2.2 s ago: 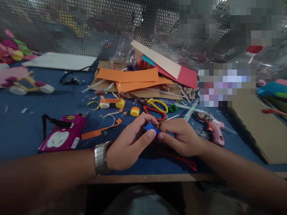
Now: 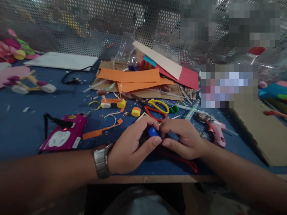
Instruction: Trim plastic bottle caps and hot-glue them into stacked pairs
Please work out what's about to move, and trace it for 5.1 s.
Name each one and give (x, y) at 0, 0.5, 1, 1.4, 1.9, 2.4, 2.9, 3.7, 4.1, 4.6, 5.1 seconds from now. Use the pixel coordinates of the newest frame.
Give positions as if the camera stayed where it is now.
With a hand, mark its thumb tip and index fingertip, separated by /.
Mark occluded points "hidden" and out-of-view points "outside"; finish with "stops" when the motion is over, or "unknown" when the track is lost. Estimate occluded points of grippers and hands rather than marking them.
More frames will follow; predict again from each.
blue plastic bottle cap: (153, 132) (151, 135) (151, 133) (148, 136) (146, 130) (146, 130) (154, 138) (152, 138) (153, 144) (155, 144) (155, 139)
left hand: (161, 137)/(160, 132) (162, 139)/(158, 142) (165, 138)/(156, 136) (163, 141)/(151, 143) (158, 133)/(146, 136) (162, 134)/(146, 135) (165, 145)/(153, 143) (163, 143)/(145, 144) (161, 146)/(148, 148) (154, 148)/(145, 151) (158, 146)/(156, 137)
right hand: (160, 145)/(163, 143) (158, 142)/(164, 146) (161, 139)/(160, 140) (159, 141)/(158, 144) (155, 140)/(161, 146) (160, 140)/(166, 150) (160, 147)/(166, 149) (160, 139)/(174, 150) (157, 145)/(164, 148) (157, 152)/(173, 159) (156, 148)/(169, 151)

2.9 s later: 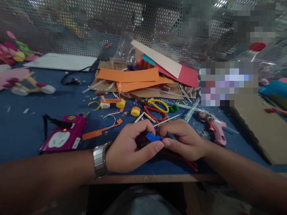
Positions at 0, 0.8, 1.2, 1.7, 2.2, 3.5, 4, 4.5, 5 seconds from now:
blue plastic bottle cap: (153, 138) (152, 138) (153, 144) (155, 143) (155, 139) (150, 137) (151, 166) (150, 185) (158, 170)
left hand: (165, 144)/(153, 143) (163, 143)/(144, 143) (161, 146)/(148, 148) (154, 148)/(145, 151) (158, 146)/(156, 136) (158, 139)/(155, 138) (162, 177)/(169, 177) (169, 207)/(159, 197) (164, 189)/(172, 177)
right hand: (159, 146)/(166, 148) (160, 139)/(174, 150) (157, 145)/(164, 147) (157, 151)/(173, 158) (156, 148)/(169, 151) (158, 141)/(164, 149) (163, 116)/(157, 121) (167, 109)/(160, 104) (171, 109)/(164, 93)

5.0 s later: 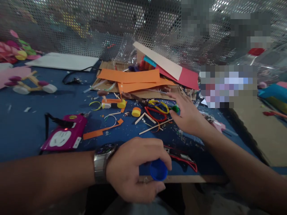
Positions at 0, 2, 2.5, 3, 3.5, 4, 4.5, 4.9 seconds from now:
blue plastic bottle cap: (158, 170) (158, 136) (158, 135) (157, 136) (153, 123) (149, 120) (146, 117) (148, 116)
light pink hot glue gun: (217, 125) hidden (232, 105) (200, 80) (187, 92) (193, 91) (185, 102) (187, 106)
left hand: (165, 190)/(172, 177) (164, 144)/(163, 129) (165, 144)/(163, 130) (166, 146)/(163, 131) (159, 128)/(156, 119) (156, 124)/(151, 116) (155, 117)/(148, 114) (155, 119)/(148, 114)

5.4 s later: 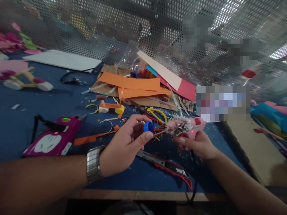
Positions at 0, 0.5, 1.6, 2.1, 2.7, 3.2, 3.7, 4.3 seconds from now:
light pink hot glue gun: (187, 127) (188, 126) (191, 120) (189, 127) (190, 129) stops
left hand: (156, 130)/(150, 125) (156, 138)/(152, 126) (157, 134)/(147, 124) (157, 132)/(150, 125) (160, 137)/(151, 127) (160, 137)/(151, 127) (158, 137)/(150, 127) (158, 135)/(151, 127)
right hand: (176, 139)/(171, 135) (179, 141)/(176, 138) (183, 133)/(180, 138) (174, 144)/(168, 133) (173, 146)/(181, 146) (171, 147)/(182, 145) (170, 145)/(184, 146) (172, 145)/(173, 140)

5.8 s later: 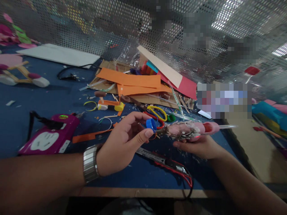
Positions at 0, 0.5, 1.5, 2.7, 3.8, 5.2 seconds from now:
left hand: (157, 128)/(150, 123) (156, 127)/(150, 122) (154, 123)/(150, 120) (153, 123)/(150, 118) (155, 123)/(151, 120) (156, 127)/(153, 125)
right hand: (171, 145)/(163, 136) (170, 144)/(164, 137) (172, 142)/(172, 136) (172, 140)/(178, 137) (172, 137)/(187, 141) (172, 138)/(178, 140)

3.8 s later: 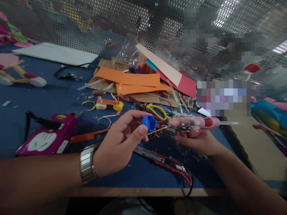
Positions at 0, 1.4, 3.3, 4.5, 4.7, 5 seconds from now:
blue plastic bottle cap: (149, 124) (151, 127) (154, 131) stops
light pink hot glue gun: (192, 125) (193, 124) (193, 127) (193, 129) stops
left hand: (154, 122)/(150, 119) (154, 126)/(152, 124) (160, 132)/(154, 127) (161, 133)/(154, 127) (160, 132)/(153, 127) (158, 130)/(153, 126)
right hand: (172, 136)/(187, 140) (172, 137)/(178, 139) (172, 139)/(173, 135) (171, 142)/(162, 134) (171, 142)/(162, 134) (173, 144)/(163, 134)

